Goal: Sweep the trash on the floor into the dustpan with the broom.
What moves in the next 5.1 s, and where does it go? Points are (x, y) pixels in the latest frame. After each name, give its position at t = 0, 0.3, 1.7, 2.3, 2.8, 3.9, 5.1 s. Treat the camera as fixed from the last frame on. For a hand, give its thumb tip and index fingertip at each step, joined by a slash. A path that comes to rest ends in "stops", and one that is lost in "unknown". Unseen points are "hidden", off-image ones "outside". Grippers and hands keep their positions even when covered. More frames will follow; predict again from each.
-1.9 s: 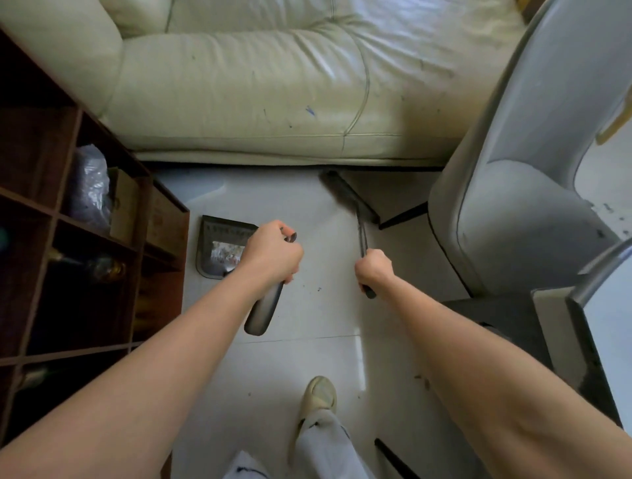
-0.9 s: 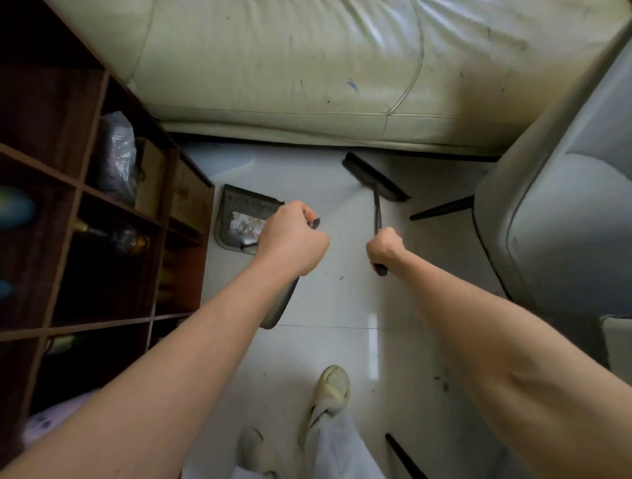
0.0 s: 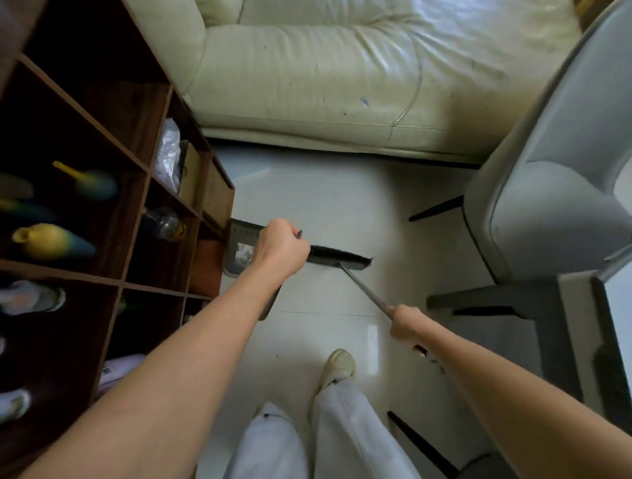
gray long-handled dustpan: (243, 249) (247, 266) (276, 333) (228, 373) (210, 372) (200, 341) outside
black broom with metal handle: (339, 262) (358, 282) (324, 391) (314, 327) (276, 277) (236, 259) (279, 410)
left hand: (295, 242)/(303, 241) (301, 258)/(311, 259) (267, 330)/(274, 330) (220, 334)/(223, 345) (193, 345)/(200, 341) (190, 360)/(206, 356) outside
right hand: (400, 323)/(387, 313) (433, 364)/(417, 350) (329, 478)/outside (347, 404)/(336, 406) (321, 309)/(318, 315) (283, 295)/(277, 296) outside/(339, 463)

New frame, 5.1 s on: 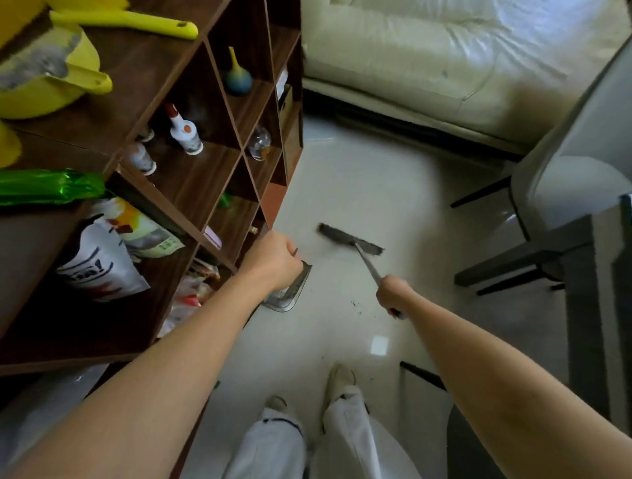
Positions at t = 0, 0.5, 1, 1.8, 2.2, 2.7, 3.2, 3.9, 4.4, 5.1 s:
gray long-handled dustpan: (291, 288) (324, 211) (337, 178) (354, 205) (356, 239) (340, 274) (352, 275) (421, 233) (429, 232) (412, 262)
black broom with metal handle: (354, 243) (352, 269) (318, 236) (355, 277) (365, 317) (380, 335) (440, 332) (520, 316) (516, 324) (437, 347)
left hand: (290, 256)/(293, 262) (314, 233)/(324, 229) (305, 214)/(316, 207) (326, 237)/(342, 230) (342, 241)/(354, 240) (324, 273)/(338, 275) (384, 300)/(397, 297) (419, 289)/(432, 281) (430, 303)/(438, 286) (412, 309)/(426, 297)
right hand: (390, 297)/(391, 294) (417, 314)/(411, 314) (353, 287)/(350, 282) (416, 330)/(408, 320) (447, 371)/(434, 368) (386, 409)/(385, 401) (413, 399)/(421, 386) (477, 343)/(480, 341) (464, 343)/(470, 343) (411, 406)/(408, 393)

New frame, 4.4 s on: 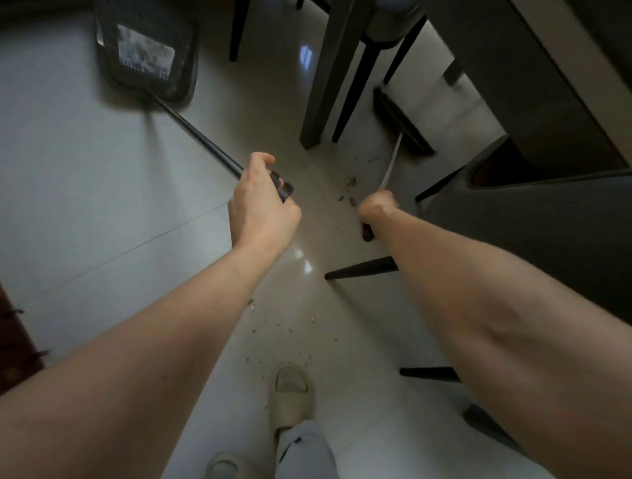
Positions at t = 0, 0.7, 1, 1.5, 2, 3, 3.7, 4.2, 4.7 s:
gray long-handled dustpan: (147, 51) outside hidden hidden hidden outside outside outside hidden
black broom with metal handle: (403, 128) (348, 277) (282, 462) (220, 376) (98, 354) outside outside outside (149, 220)
left hand: (282, 197)/(271, 157) (135, 326)/(166, 215) unknown
right hand: (368, 207)/(373, 201) (399, 447)/(369, 397) outside outside outside (269, 149)/(258, 129) unknown

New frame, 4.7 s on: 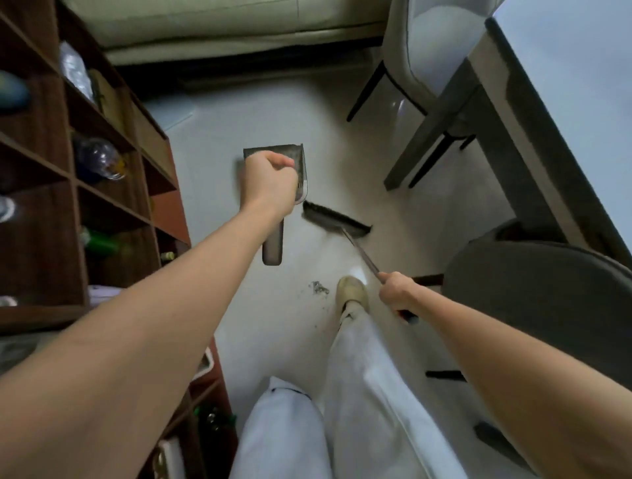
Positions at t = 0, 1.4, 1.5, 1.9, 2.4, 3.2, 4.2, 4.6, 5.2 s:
gray long-handled dustpan: (287, 160) (306, 273) (325, 280) (318, 328) outside outside (366, 413) (373, 438) (367, 419)
black broom with metal handle: (340, 224) (364, 330) (382, 305) (367, 337) outside outside (450, 451) (457, 441) (461, 407)
small pile of dirt and crumbs: (319, 288) (319, 288) (319, 288) (319, 288) (328, 391) (324, 375) stops
left hand: (283, 174)/(294, 161) (297, 285)/(314, 269) (308, 287)/(322, 276) (286, 335)/(301, 331) outside outside (394, 460)/(399, 467) (422, 460)/(427, 467) (408, 446)/(401, 465)
right hand: (395, 289)/(380, 271) (468, 354)/(456, 346) (460, 355)/(455, 352) (448, 405)/(438, 399) outside outside unknown

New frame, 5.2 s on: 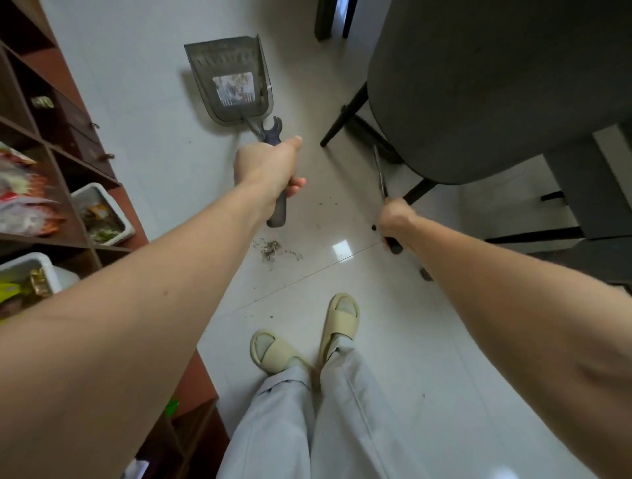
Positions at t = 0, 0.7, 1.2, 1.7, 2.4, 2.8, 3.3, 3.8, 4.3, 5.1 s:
gray long-handled dustpan: (231, 83) (198, 87) outside outside outside (68, 471) (137, 470) (274, 388) (239, 273) outside
black broom with metal handle: (374, 143) (291, 202) (228, 221) (166, 58) (196, 237) (272, 350) (231, 383) (367, 338) (338, 209) outside
left hand: (298, 141)/(290, 158) (139, 130)/(148, 159) outside outside outside outside outside outside (174, 437)/(170, 459) outside
right hand: (378, 216)/(378, 213) (399, 276)/(375, 281) (350, 274)/(330, 282) (264, 121)/(266, 136) (322, 204)/(298, 200) (422, 306)/(400, 304) (348, 356)/(337, 344) (449, 229)/(422, 231) (443, 205)/(426, 204) outside

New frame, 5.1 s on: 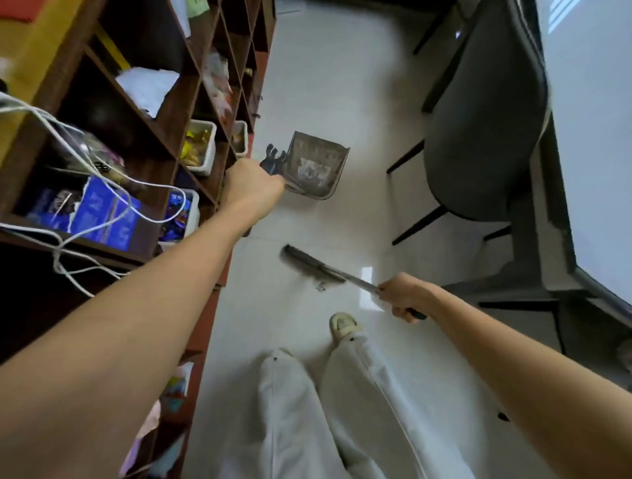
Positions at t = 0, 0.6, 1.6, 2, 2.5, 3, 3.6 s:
gray long-handled dustpan: (314, 167) (299, 215) (291, 293) (288, 336) (298, 422) (295, 461) outside
black broom with metal handle: (319, 266) (300, 274) (286, 298) (274, 366) (282, 443) outside outside
left hand: (276, 177)/(267, 183) (269, 226)/(263, 232) (265, 345)/(268, 359) (264, 391)/(264, 404) outside outside outside
right hand: (384, 296)/(381, 295) (368, 322)/(366, 310) (330, 349)/(324, 337) (357, 406)/(338, 388) (333, 453)/(325, 439) (401, 471)/(384, 462) outside

